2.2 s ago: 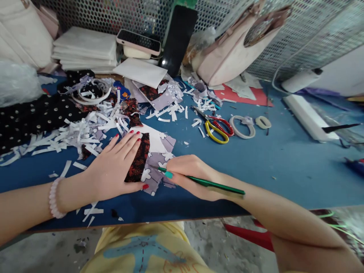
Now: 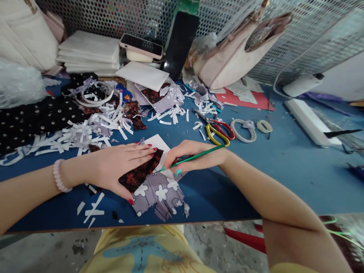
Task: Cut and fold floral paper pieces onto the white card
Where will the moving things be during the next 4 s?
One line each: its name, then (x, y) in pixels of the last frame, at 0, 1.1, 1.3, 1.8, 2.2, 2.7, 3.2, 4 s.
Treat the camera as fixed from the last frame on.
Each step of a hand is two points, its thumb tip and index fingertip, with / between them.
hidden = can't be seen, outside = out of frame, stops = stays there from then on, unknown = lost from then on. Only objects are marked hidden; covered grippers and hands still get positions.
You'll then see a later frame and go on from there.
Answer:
green craft knife: (192, 158) (219, 190) (211, 180) (213, 186) (221, 194) (214, 185) (219, 177) (219, 184)
white card with floral pieces: (149, 174) (160, 158) stops
left hand: (134, 202)/(154, 158) (140, 170)/(143, 140) (141, 172)/(144, 141) unknown
right hand: (175, 173)/(167, 172) (193, 180)/(193, 182) (187, 168)/(193, 180) (183, 169)/(196, 182) (187, 176)/(204, 189) (185, 170)/(195, 183) stops

